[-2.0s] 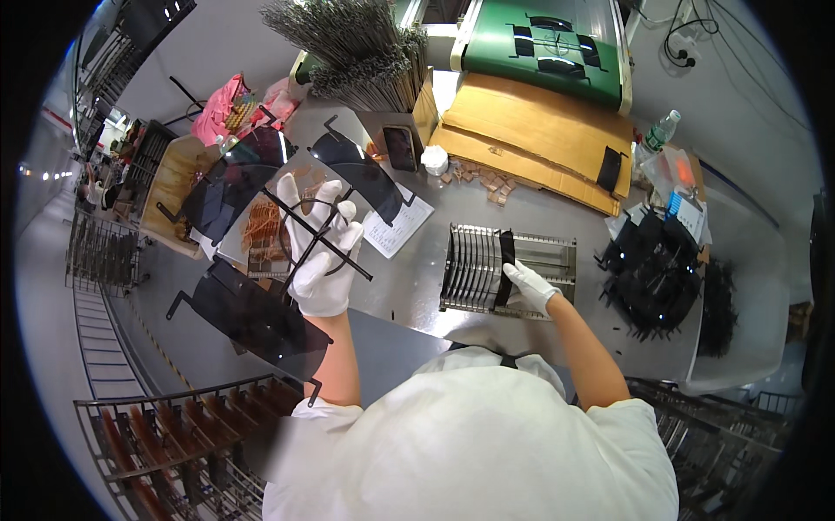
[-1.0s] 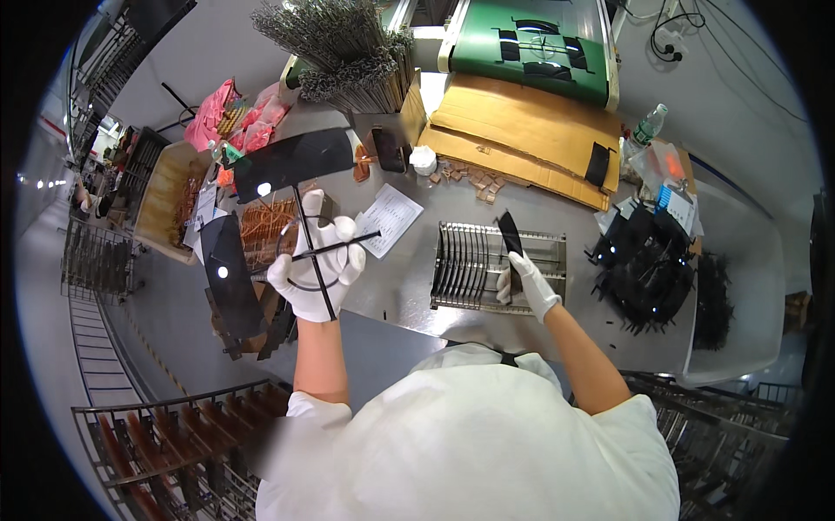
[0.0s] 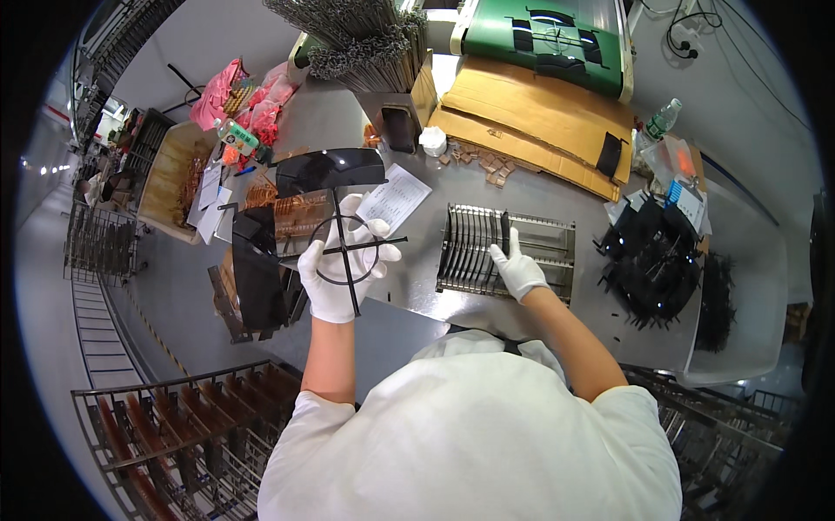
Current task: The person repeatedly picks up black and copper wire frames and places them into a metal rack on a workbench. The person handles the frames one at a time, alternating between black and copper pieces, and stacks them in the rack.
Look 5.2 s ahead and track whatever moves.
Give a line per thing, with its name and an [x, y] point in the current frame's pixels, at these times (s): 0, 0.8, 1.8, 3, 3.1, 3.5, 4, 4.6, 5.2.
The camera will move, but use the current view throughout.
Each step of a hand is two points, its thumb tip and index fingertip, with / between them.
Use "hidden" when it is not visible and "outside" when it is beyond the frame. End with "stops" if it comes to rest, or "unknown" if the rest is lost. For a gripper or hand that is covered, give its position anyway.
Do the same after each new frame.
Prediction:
black ring-and-cross plastic frame: [344, 249] [399, 309] [418, 326] hidden hidden hidden hidden hidden hidden
black ring-and-cross plastic frame: hidden hidden hidden [655, 251] [655, 251] [667, 227] [583, 229] [353, 197] [393, 205]
dark curved lens: [330, 169] [459, 265] hidden hidden hidden hidden hidden hidden hidden
dark curved lens: [256, 267] [372, 233] [444, 253] hidden hidden hidden hidden hidden hidden
dark curved lens: hidden hidden hidden hidden hidden [653, 271] [588, 323] [524, 246] [521, 250]
dark curved lens: hidden hidden hidden hidden hidden [712, 201] [650, 191] [401, 141] [434, 162]
dark curved lens: hidden hidden hidden hidden hidden [665, 182] [567, 149] [285, 124] [340, 120]
dark curved lens: hidden hidden hidden hidden hidden hidden hidden [275, 262] [308, 255]
left hand: [311, 239]/[359, 197] [387, 275]/[432, 317] [450, 303]/[428, 344] [526, 265]/[530, 219] [525, 267]/[528, 221] [539, 253]/[536, 202] [584, 245]/[611, 187] [361, 215]/[341, 144] [407, 222]/[393, 150]
right hand: [487, 250]/[517, 227] [475, 288]/[464, 237] [459, 280]/[441, 233] [624, 288]/[646, 263] [631, 308]/[650, 275] [645, 287]/[661, 254] [557, 246]/[562, 230] [517, 248]/[510, 255] [509, 253]/[524, 234]

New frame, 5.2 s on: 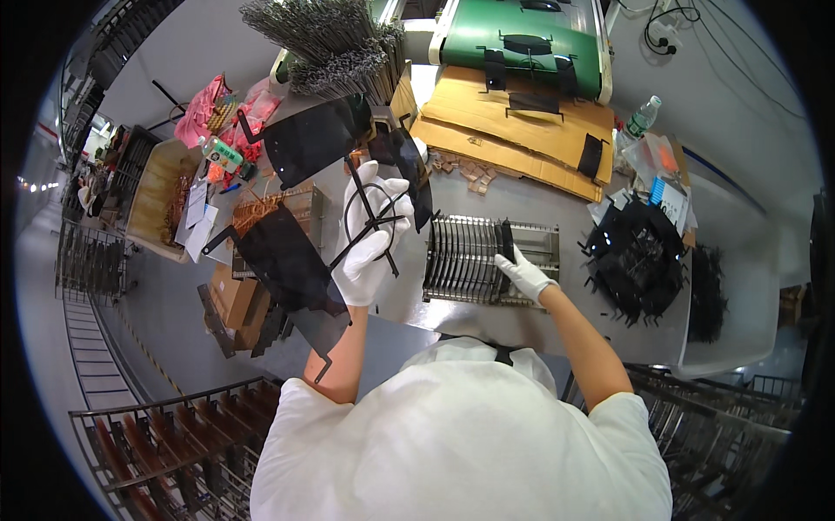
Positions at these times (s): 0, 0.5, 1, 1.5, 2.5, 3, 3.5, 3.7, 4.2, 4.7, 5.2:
black ring-and-cross plastic frame: [373, 220] [391, 247] [300, 262] [330, 258] [368, 297] [422, 308] hidden hidden hidden hidden hidden
black ring-and-cross plastic frame: [530, 72] [530, 72] [530, 72] [530, 72] [530, 72] [530, 72] [530, 72] [530, 72] [530, 72] [500, 97] [460, 147]
dark curved lens: [411, 176] [472, 244] [516, 235] [510, 255] hidden hidden hidden hidden hidden hidden hidden
dark curved lens: [317, 138] [378, 139] [291, 139] [321, 153] [516, 256] hidden hidden hidden hidden hidden hidden
dark curved lens: [292, 274] [282, 256] [211, 265] [231, 272] [315, 213] [422, 223] [541, 247] [522, 257] hidden hidden hidden
dark curved lens: [534, 103] [534, 103] [534, 103] [534, 103] [534, 103] [534, 103] [534, 103] [534, 103] [534, 103] [491, 133] [532, 198]
dark curved lens: [566, 76] [566, 76] [566, 76] [566, 76] [566, 76] [566, 76] [566, 76] [566, 76] [566, 76] [534, 102] [467, 72]
dark curved lens: [526, 44] [526, 44] [526, 44] [526, 44] [526, 44] [526, 44] [526, 44] [526, 44] [526, 44] [490, 65] [361, 129]
dark curved lens: [494, 69] [494, 69] [494, 69] [494, 69] [494, 69] [494, 69] [494, 69] [494, 69] [494, 69] [465, 101] [421, 250]
left hand: [386, 236]/[370, 165] [384, 279]/[417, 201] [263, 276]/[313, 205] [297, 255]/[352, 206] [330, 250]/[410, 300] [435, 255]/[459, 313] [146, 261]/[146, 218] [207, 207]/[222, 197] [490, 234]/[499, 238] [434, 278]/[443, 269] [517, 199]/[477, 141]
right hand: [493, 260]/[507, 240] [459, 298]/[485, 207] [518, 263]/[517, 223] [498, 265]/[514, 251] [510, 251]/[502, 263] [492, 243]/[501, 188] [541, 237]/[523, 276] [518, 250]/[506, 262] [531, 216]/[548, 197] [522, 163]/[520, 138] [576, 244]/[584, 206]

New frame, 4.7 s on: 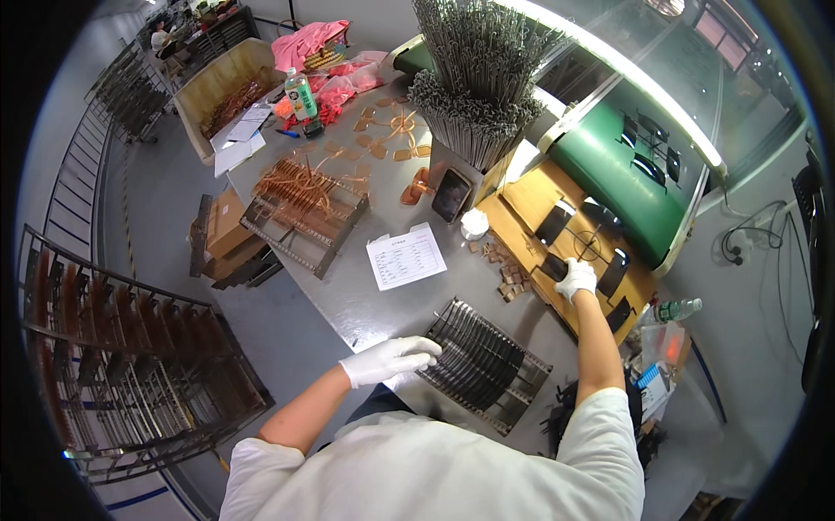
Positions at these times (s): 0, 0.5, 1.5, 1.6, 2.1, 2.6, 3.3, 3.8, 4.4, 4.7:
black ring-and-cross plastic frame: [588, 245] [546, 357] [449, 348] [463, 360] [483, 431] [375, 335] [462, 401] [428, 411] [452, 429] [458, 432]
dark curved lens: [558, 270] [562, 428] [519, 389] hidden hidden hidden hidden hidden hidden hidden
dark curved lens: [613, 272] [590, 309] [526, 331] [537, 350] [571, 433] [573, 407] hidden hidden hidden hidden
dark curved lens: [601, 214] [484, 282] [420, 229] [444, 240] [544, 291] [421, 196] [521, 316] [554, 415] [534, 402] [534, 405]
dark curved lens: [555, 223] [462, 398] [323, 356] [343, 360] [333, 348] [261, 271] [358, 318] [409, 282] [428, 313] [439, 321]
left hand: [428, 359]/[439, 352] [548, 356]/[548, 283] [440, 349]/[448, 259] [455, 357]/[469, 272] [424, 425]/[511, 354] [317, 341]/[403, 273] [437, 349]/[473, 340] [390, 309]/[428, 383] [422, 329]/[443, 390] [432, 331]/[451, 391]
right hand: [556, 286]/[568, 263] [564, 404]/[590, 379] [500, 368]/[519, 363] [498, 367]/[536, 354] [461, 409]/[554, 357] [551, 394]/[541, 385] [502, 386]/[553, 360] [537, 378]/[528, 369] [524, 370]/[513, 371] [511, 373]/[530, 364]

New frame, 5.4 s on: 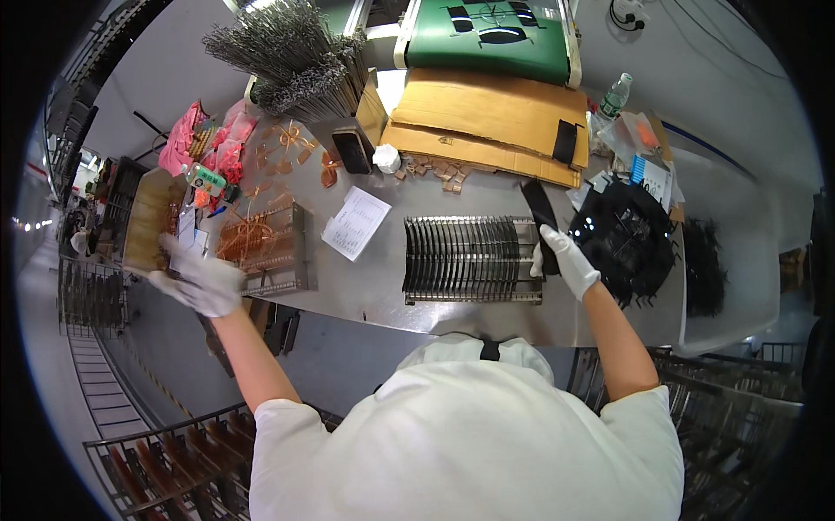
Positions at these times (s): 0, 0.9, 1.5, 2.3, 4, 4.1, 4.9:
black ring-and-cross plastic frame: hidden [625, 236] [625, 236] [475, 225] [377, 208] [383, 209] [373, 242]
dark curved lens: [543, 227] [521, 249] hidden hidden hidden hidden hidden
dark curved lens: hidden [587, 220] [588, 217] [502, 315] [529, 254] [526, 255] hidden
dark curved lens: hidden hidden hidden [536, 216] [425, 162] [429, 166] [533, 249]
dark curved lens: hidden hidden hidden [440, 145] [308, 125] [317, 125] [363, 141]
dark curved lens: hidden hidden hidden [408, 254] [287, 270] [293, 267] [268, 246]
left hand: [181, 250]/[199, 220] [368, 181]/[384, 180] [396, 203]/[411, 203] [490, 208]/[502, 173] [376, 235]/[369, 148] [381, 238]/[376, 150] [334, 253]/[382, 189]
right hand: [541, 227]/[527, 233] [511, 245]/[513, 244] [562, 239]/[580, 229] [531, 306]/[510, 270] [526, 251]/[530, 243] [514, 250]/[530, 235] [531, 240]/[524, 248]

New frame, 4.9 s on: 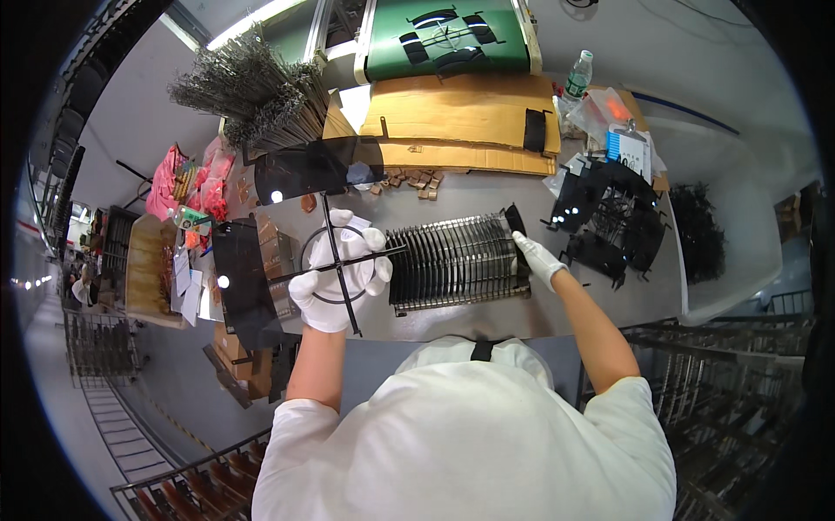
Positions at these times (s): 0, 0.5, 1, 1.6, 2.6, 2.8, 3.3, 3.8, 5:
black ring-and-cross plastic frame: [338, 264] [347, 264] [420, 300] [386, 290] hidden hidden hidden hidden hidden
dark curved lens: [318, 168] [323, 167] [470, 224] [519, 247] hidden hidden hidden hidden hidden
dark curved lens: [245, 281] [250, 283] [357, 224] [317, 220] [541, 231] [528, 239] [529, 250] [519, 256] hidden
thin metal wire rod: hidden hidden hidden hidden hidden hidden hidden [187, 87] [392, 325]
left hand: [306, 279]/[345, 211] [320, 277]/[357, 212] [394, 263]/[463, 283] [355, 263]/[424, 288] [174, 294]/[186, 271] [135, 263]/[142, 242] [213, 89]/[194, 85] [194, 81]/[187, 90] [346, 316]/[349, 316]
right hand: [513, 235]/[509, 243] [507, 240]/[514, 240] [460, 277]/[474, 221] [516, 247]/[512, 245] [539, 229]/[529, 233] [529, 231]/[519, 250] [522, 244]/[521, 246] [513, 248]/[530, 233] [414, 293]/[390, 274]

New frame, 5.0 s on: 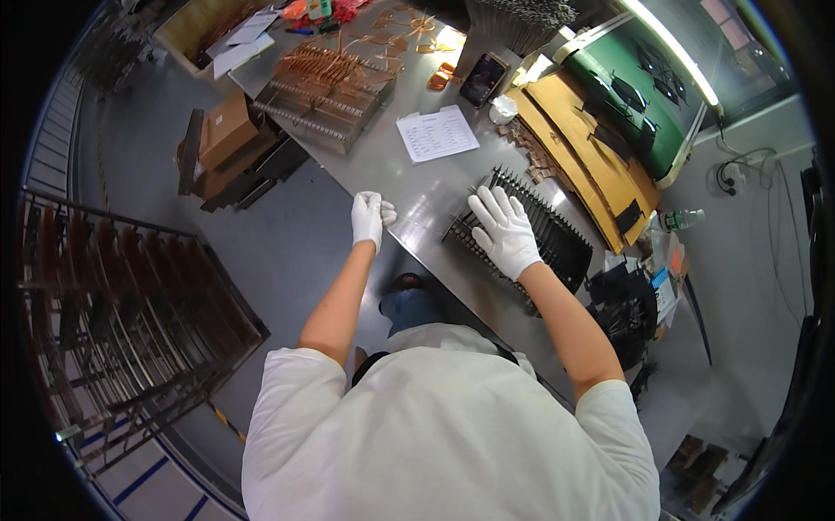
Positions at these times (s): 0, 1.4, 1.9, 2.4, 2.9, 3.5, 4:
thin metal wire rod: [407, 237] [477, 242] [486, 253] [497, 264] hidden hidden hidden
left hand: [377, 193]/[378, 196] [448, 215]/[438, 222] [446, 223]/[443, 225] [447, 241]/[447, 224] [378, 210]/[374, 179] outside outside
right hand: [476, 231]/[475, 199] [546, 290]/[552, 256] [548, 293]/[554, 260] [557, 303]/[561, 274] [563, 271]/[566, 241] [518, 219]/[520, 187] [518, 221]/[517, 187]

